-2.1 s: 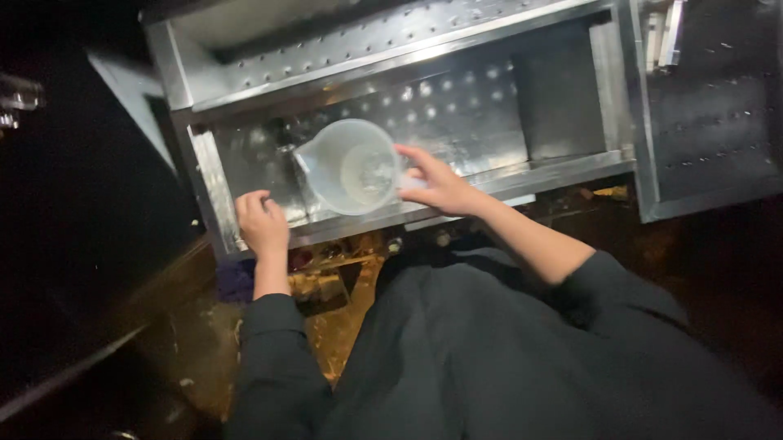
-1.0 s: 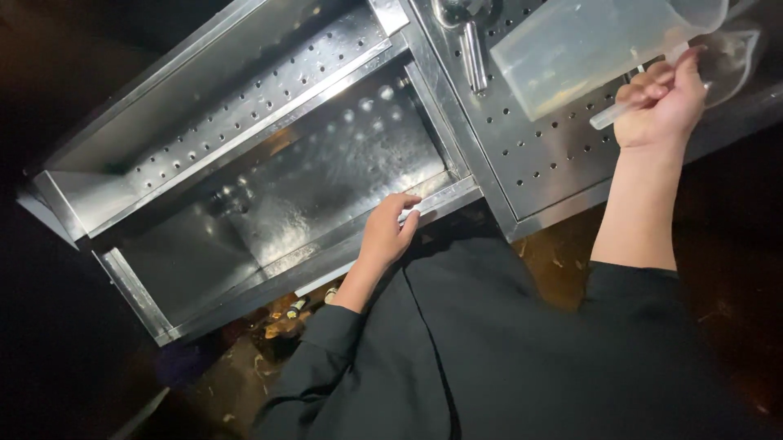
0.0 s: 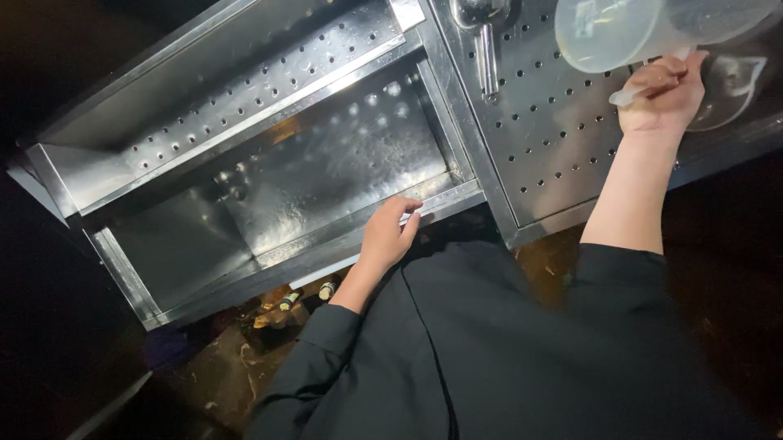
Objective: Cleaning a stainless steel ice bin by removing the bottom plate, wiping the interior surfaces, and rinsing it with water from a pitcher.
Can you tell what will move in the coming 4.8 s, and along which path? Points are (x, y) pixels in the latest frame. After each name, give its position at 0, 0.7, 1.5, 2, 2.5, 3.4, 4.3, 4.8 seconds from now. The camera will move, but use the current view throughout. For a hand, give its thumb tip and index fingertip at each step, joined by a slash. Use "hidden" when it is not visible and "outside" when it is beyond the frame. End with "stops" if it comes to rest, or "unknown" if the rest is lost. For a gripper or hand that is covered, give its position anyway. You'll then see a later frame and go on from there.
translucent plastic pitcher: (655, 22) (448, 96) (397, 158) (282, 206) (246, 233) (454, 128) (601, 36) (657, 14)
left hand: (416, 216)/(421, 206) (352, 229)/(357, 220) (172, 297)/(177, 293) (155, 299)/(158, 293) (160, 301)/(156, 292) (344, 234)/(347, 221) (415, 204)/(424, 193) (411, 205)/(419, 194)
right hand: (705, 58)/(683, 70) (521, 98)/(528, 91) (375, 183)/(384, 181) (268, 237)/(280, 225) (255, 240)/(266, 209) (514, 165)/(515, 134) (708, 37)/(704, 42) (713, 33)/(692, 45)

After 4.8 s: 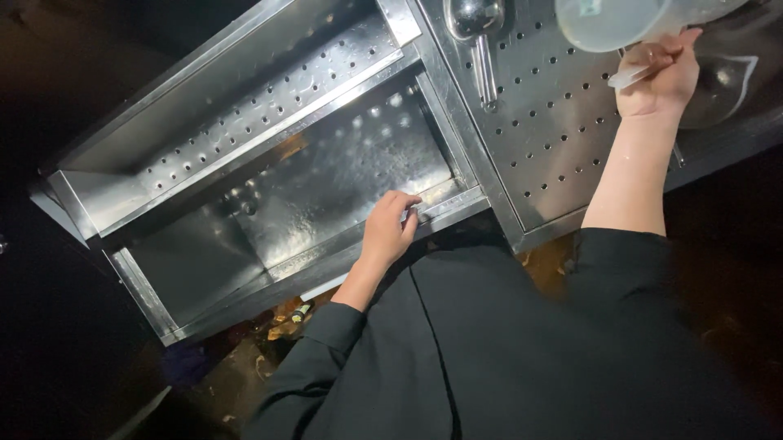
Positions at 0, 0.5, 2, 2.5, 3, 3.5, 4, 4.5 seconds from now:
translucent plastic pitcher: (642, 17) (576, 54) (293, 220) (258, 255) (241, 254) (493, 104) (603, 35) (615, 17)
left hand: (411, 213)/(419, 202) (377, 225)/(381, 216) (197, 306)/(200, 303) (203, 304)/(198, 298) (233, 287)/(217, 282) (376, 229)/(373, 215) (418, 213)/(420, 203) (410, 217)/(412, 209)
right hand: (699, 31)/(678, 44) (653, 50)/(634, 48) (282, 250)/(291, 251) (269, 256)/(277, 244) (282, 259)/(266, 225) (565, 124)/(569, 103) (713, 38)/(689, 32) (691, 37)/(668, 40)

